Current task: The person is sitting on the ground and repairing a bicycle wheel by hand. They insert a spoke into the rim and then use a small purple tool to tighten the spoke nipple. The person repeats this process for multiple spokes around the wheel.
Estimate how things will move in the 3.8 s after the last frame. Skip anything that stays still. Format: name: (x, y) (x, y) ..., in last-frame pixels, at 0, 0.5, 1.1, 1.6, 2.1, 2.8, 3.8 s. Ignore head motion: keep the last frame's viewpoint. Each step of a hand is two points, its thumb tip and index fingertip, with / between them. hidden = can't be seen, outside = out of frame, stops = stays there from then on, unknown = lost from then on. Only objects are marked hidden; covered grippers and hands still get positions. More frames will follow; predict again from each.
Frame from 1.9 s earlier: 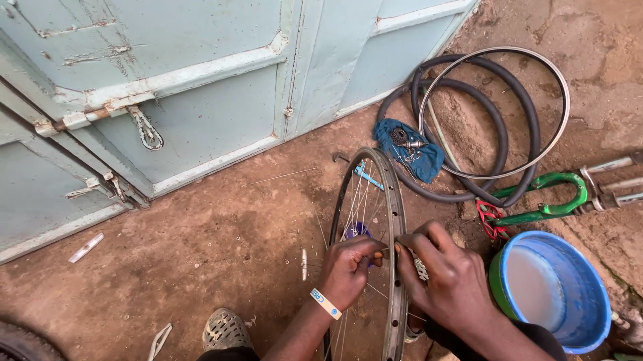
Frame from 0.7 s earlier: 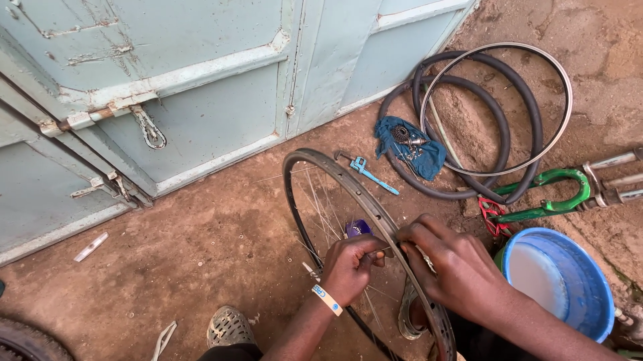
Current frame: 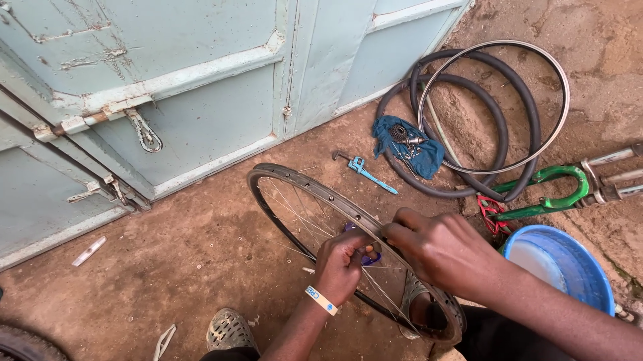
left hand: (364, 248)/(374, 257) (354, 243)/(370, 249) (357, 241)/(366, 247) (356, 246)/(370, 249) (359, 247)/(374, 247) (365, 245)/(379, 248) (364, 250)/(379, 255)
right hand: (414, 244)/(394, 233) (392, 233)/(380, 226) (411, 239)/(387, 225) (400, 236)/(395, 236) (394, 250)/(387, 238) (394, 243)/(404, 238) (403, 254)/(391, 247)

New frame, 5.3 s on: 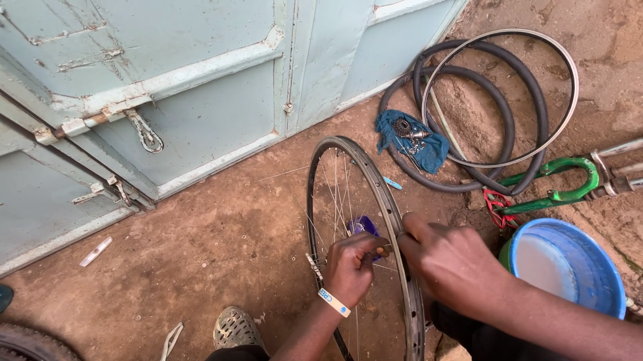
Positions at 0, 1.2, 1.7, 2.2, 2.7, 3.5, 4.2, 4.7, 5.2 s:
right hand: (419, 255)/(415, 253) (403, 249)/(415, 241) (409, 253)/(418, 244) (414, 255)/(421, 253) (420, 254)/(422, 249) (410, 247)/(401, 244) (408, 253)/(405, 241) (406, 251)/(411, 243) (404, 248)/(418, 244)

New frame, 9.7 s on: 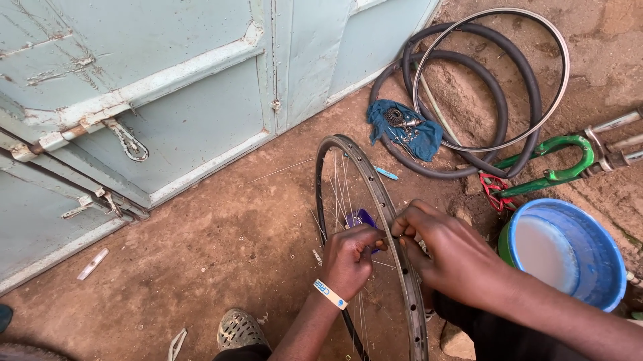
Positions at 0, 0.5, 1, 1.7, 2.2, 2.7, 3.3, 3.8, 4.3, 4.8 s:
right hand: (405, 245)/(398, 237) (410, 246)/(401, 237) (408, 254)/(410, 241) (394, 237)/(416, 229) (394, 237)/(409, 230) (409, 240)/(411, 232) (398, 240)/(415, 230) (399, 239)/(412, 230) (407, 242)/(409, 233) (436, 272)/(405, 231)

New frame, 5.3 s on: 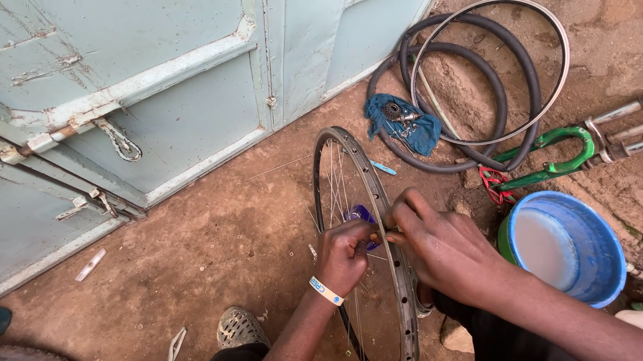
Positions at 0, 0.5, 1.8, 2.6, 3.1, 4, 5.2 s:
bicycle wheel with loose spokes: (366, 250) (365, 249) (366, 246) (368, 249) (367, 248) (365, 248) (382, 215)
left hand: (359, 239)/(378, 241) (359, 235)/(378, 237) (361, 238)/(377, 242) (360, 237)/(380, 236) (362, 237)/(382, 236) (359, 238)/(375, 240) (393, 242)/(400, 246)
right hand: (391, 240)/(401, 227) (381, 231)/(404, 221) (391, 235)/(399, 222) (404, 233)/(397, 223) (406, 238)/(400, 224) (404, 194)/(411, 194) (372, 171)/(372, 178)

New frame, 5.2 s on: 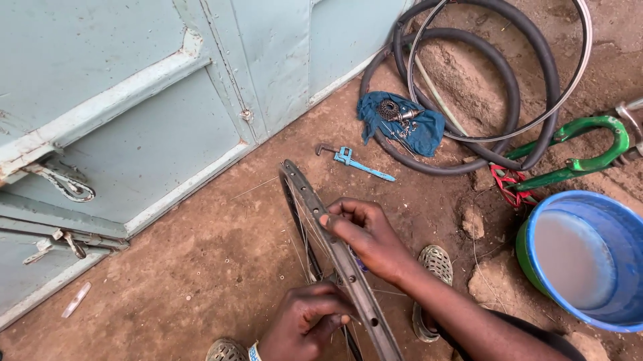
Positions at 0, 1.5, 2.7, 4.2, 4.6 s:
bicycle wheel with loose spokes: (337, 276) (333, 262) (315, 294) (312, 323) (312, 321)
left hand: (350, 313)/(359, 318) (334, 256)/(346, 261) (319, 278)/(333, 278) (319, 315)/(335, 328) (329, 314)/(346, 319)
right hand: (324, 218)/(327, 225) (341, 217)/(326, 204) (350, 298)/(346, 281) (357, 327)/(344, 313) (346, 329)/(351, 314)

